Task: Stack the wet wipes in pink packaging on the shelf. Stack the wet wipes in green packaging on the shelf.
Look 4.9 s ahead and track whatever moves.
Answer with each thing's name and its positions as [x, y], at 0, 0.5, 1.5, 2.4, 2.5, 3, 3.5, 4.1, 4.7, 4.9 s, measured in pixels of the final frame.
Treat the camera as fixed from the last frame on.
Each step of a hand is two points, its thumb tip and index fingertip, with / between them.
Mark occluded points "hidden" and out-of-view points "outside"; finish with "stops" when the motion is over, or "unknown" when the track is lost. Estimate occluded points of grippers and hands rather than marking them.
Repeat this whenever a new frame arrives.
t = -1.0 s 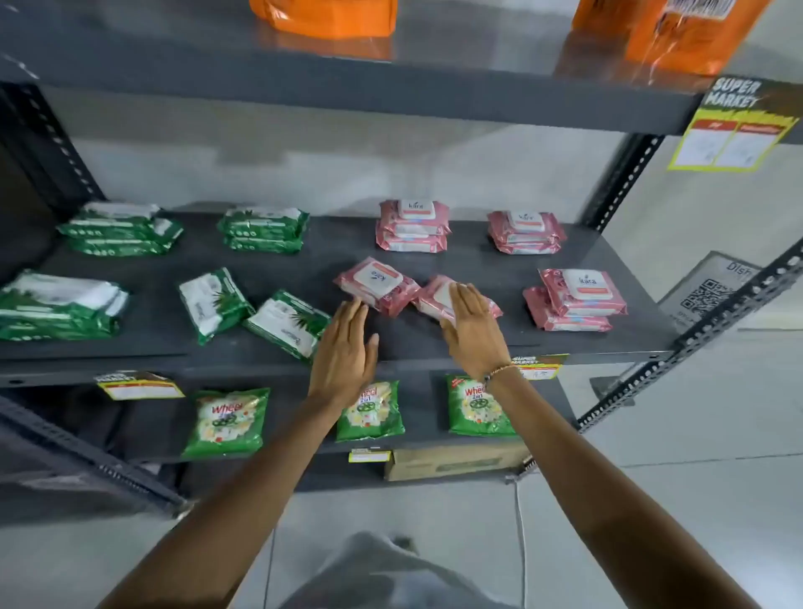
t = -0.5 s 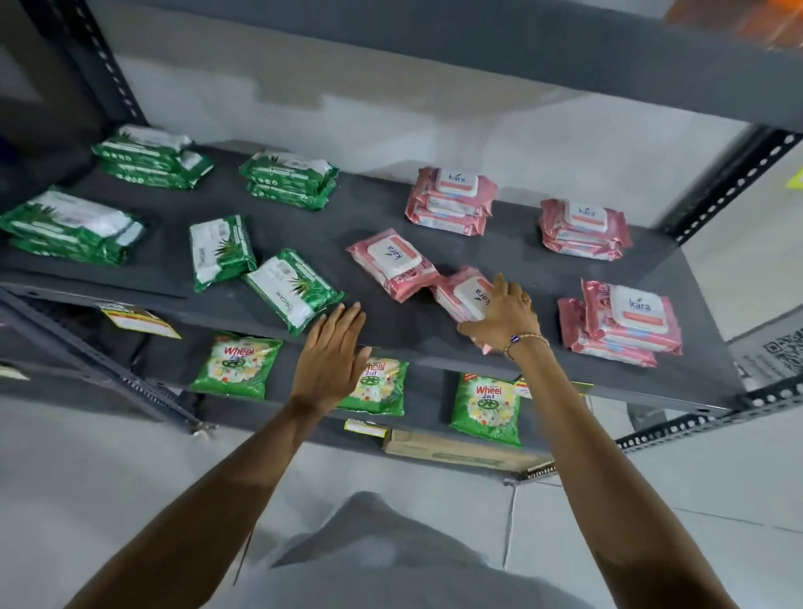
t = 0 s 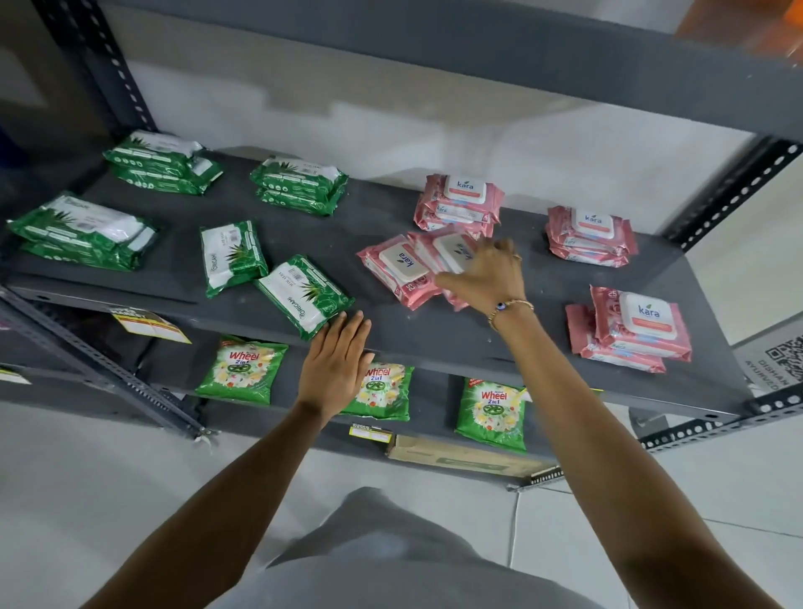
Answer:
pink wet wipes pack: [452, 259] [403, 252] [426, 262] [459, 284] stops
pink wet wipes pack: [400, 269] [400, 269] [433, 291] [453, 316] [454, 316] [453, 316] [460, 317] stops
green wet wipes pack: [304, 295] [304, 295] [304, 295] [304, 295] [304, 295] [304, 295] [304, 295] [297, 292] [213, 235] [215, 245]
left hand: [367, 345]/[357, 330] [369, 349]/[362, 328] [412, 269]/[381, 295] [443, 275]/[438, 294] [442, 275]/[436, 295] [442, 273]/[437, 293] [243, 257]/[240, 238] [187, 318]/[194, 299] stops
right hand: [440, 280]/[468, 255] [382, 252]/[421, 244] [455, 235]/[456, 252] [483, 292]/[484, 306] [482, 291]/[482, 306] [482, 292]/[484, 309] [384, 256]/[381, 251] [285, 318]/[319, 273] [187, 249]/[236, 228] [185, 240]/[239, 228]

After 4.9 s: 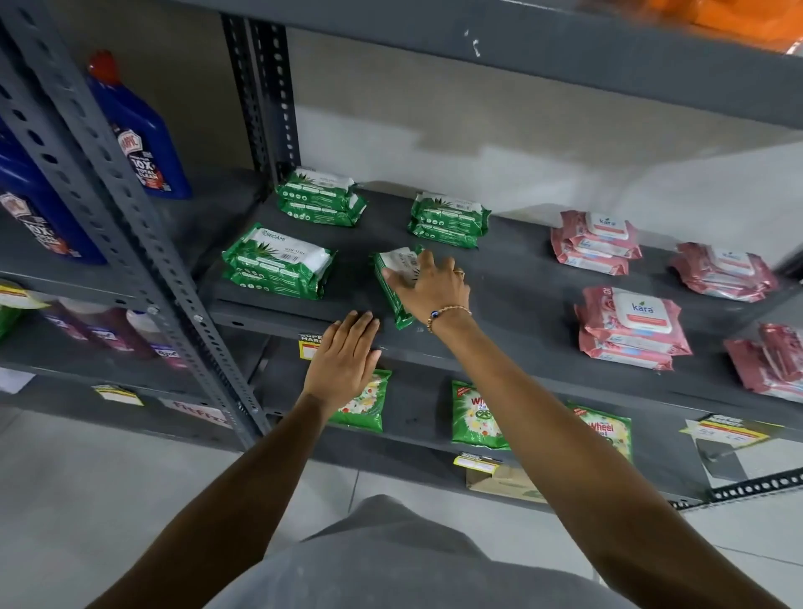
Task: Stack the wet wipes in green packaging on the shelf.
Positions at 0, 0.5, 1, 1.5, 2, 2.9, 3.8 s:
green wet wipes pack: [406, 276] [427, 276] [424, 281] [439, 280] [439, 287] stops
green wet wipes pack: [397, 298] [422, 304] [429, 305] [436, 305] [434, 314] [439, 311] [446, 310]
left hand: [375, 345]/[367, 324] [415, 277]/[391, 278] [409, 283]/[384, 301] [418, 257]/[393, 278] [417, 265]/[391, 284] [417, 242]/[392, 250] [472, 276]/[449, 251]
right hand: [390, 271]/[423, 260] [417, 291]/[451, 293] [444, 252]/[448, 278] [463, 274]/[468, 295] [468, 281]/[474, 302] [495, 271]/[493, 312] [625, 301]/[629, 284]

